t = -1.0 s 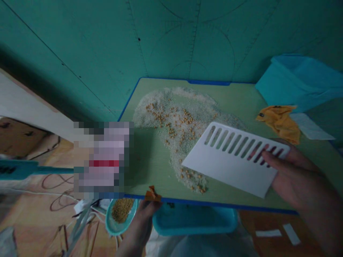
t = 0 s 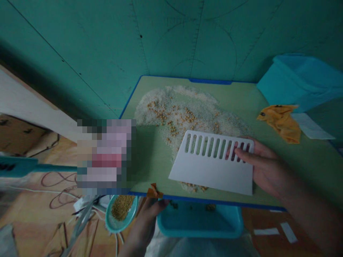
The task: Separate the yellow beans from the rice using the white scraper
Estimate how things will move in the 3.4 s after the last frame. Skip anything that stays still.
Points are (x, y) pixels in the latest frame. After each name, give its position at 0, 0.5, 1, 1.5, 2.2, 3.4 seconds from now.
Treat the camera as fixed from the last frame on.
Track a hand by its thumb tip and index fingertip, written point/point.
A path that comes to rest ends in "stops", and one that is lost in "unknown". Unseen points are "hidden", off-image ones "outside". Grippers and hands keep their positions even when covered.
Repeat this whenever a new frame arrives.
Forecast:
white slotted scraper: (213, 161) (220, 159) (220, 167) (248, 175) (260, 167) (253, 182)
pile of rice and yellow beans: (183, 120) (183, 120) (185, 121) (186, 124) stops
right hand: (231, 147)/(233, 145) (235, 148)/(237, 142) (237, 154)/(238, 151) (264, 163)/(264, 159) (275, 162)/(282, 154) (278, 176)/(277, 169)

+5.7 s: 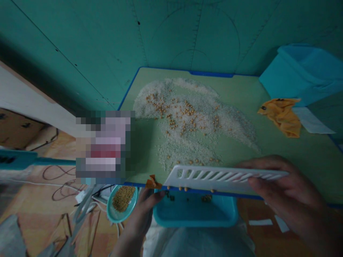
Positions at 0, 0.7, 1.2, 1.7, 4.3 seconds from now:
white slotted scraper: (222, 178) (205, 162) (202, 115) (215, 109) (225, 145)
pile of rice and yellow beans: (188, 116) (189, 114) (173, 96) (174, 107) (181, 109)
right hand: (245, 177)/(245, 169) (226, 170)/(222, 165) (218, 118)/(224, 112) (231, 108)/(238, 101) (245, 139)/(250, 133)

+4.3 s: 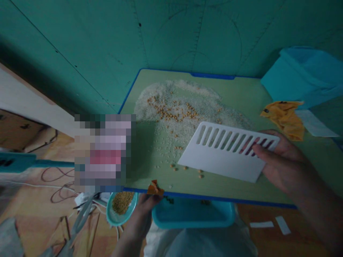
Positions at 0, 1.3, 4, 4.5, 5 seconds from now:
white slotted scraper: (229, 150) (217, 163) (207, 124) (207, 143) (215, 142)
shallow blue rectangular tray: hidden (193, 214) (199, 218) stops
pile of rice and yellow beans: (183, 113) (184, 114) (183, 105) (185, 111) (187, 111)
right hand: (251, 145)/(255, 138) (238, 152)/(238, 145) (225, 120)/(236, 111) (231, 141)/(237, 134) (237, 142)/(246, 133)

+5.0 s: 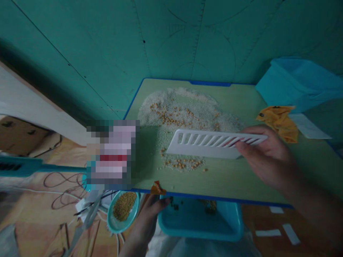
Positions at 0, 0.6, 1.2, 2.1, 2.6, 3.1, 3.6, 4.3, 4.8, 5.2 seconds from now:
white slotted scraper: (212, 143) (211, 157) (216, 166) (226, 180) (236, 193) (243, 180) (238, 195) (227, 181) (228, 185) (231, 191)
shallow blue rectangular tray: (200, 218) (201, 218) (200, 218) (200, 216) (198, 216) (198, 216) (199, 217) (187, 212) (184, 211) (184, 211)
left hand: (167, 198)/(167, 187) (167, 197)/(167, 187) (166, 198)/(168, 187) (167, 197)/(167, 186) (166, 197)/(166, 183) (166, 197)/(165, 183) (167, 198)/(166, 183) (157, 196)/(159, 187) (154, 195)/(155, 186) (154, 194)/(157, 183)
right hand: (231, 143)/(239, 135) (233, 155)/(236, 152) (238, 165)/(239, 162) (245, 181)/(246, 178) (258, 193)/(256, 189) (263, 185)/(260, 178) (260, 198)/(256, 192) (246, 184)/(246, 179) (244, 187)/(243, 183) (250, 195)/(247, 190)

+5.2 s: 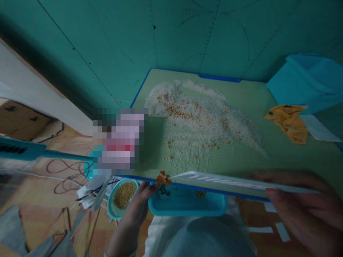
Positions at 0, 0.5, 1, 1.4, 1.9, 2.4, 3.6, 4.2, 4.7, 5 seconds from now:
white slotted scraper: (240, 183) (234, 181) (214, 151) (220, 169) hidden hidden (211, 114) (183, 117) (192, 130) (209, 128)
shallow blue rectangular tray: (187, 201) (185, 200) (185, 202) (184, 200) (186, 202) (201, 207) (186, 203) (184, 204) (185, 204) (190, 206)
pile of rice and yellow beans: (196, 116) (196, 116) (194, 114) (194, 116) (194, 109) (194, 109) (176, 106) (179, 110) (179, 107) (181, 110)
left hand: (158, 183)/(161, 173) (156, 183)/(159, 174) (155, 186)/(156, 177) (156, 183)/(158, 176) (153, 182)/(155, 176) (168, 186)/(170, 178) (156, 185)/(159, 179) (154, 187)/(158, 177) (155, 187)/(159, 177) (160, 187)/(163, 178)
right hand: (261, 188)/(259, 182) (252, 183)/(250, 176) (232, 153)/(233, 149) (239, 170)/(239, 167) unknown

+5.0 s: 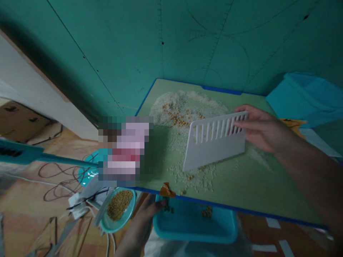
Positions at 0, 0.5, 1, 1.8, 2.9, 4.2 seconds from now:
white slotted scraper: (216, 139) (256, 143) (252, 156) (252, 169) (231, 157) (261, 172)
shallow blue rectangular tray: (195, 221) (208, 225) (210, 225) (213, 226) (210, 224) (213, 227)
pile of rice and yellow beans: (186, 120) (194, 122) (195, 120) (198, 123) (196, 119) (202, 125)
left hand: (164, 199)/(167, 189) (177, 199)/(177, 189) (178, 200)/(178, 188) (180, 202)/(180, 188) (178, 200)/(178, 192) (181, 200)/(181, 192)
right hand: (234, 124)/(236, 115) (275, 139)/(276, 133) (274, 151)/(276, 146) (279, 163)/(277, 158) (254, 154)/(260, 146) (284, 177)/(299, 171)

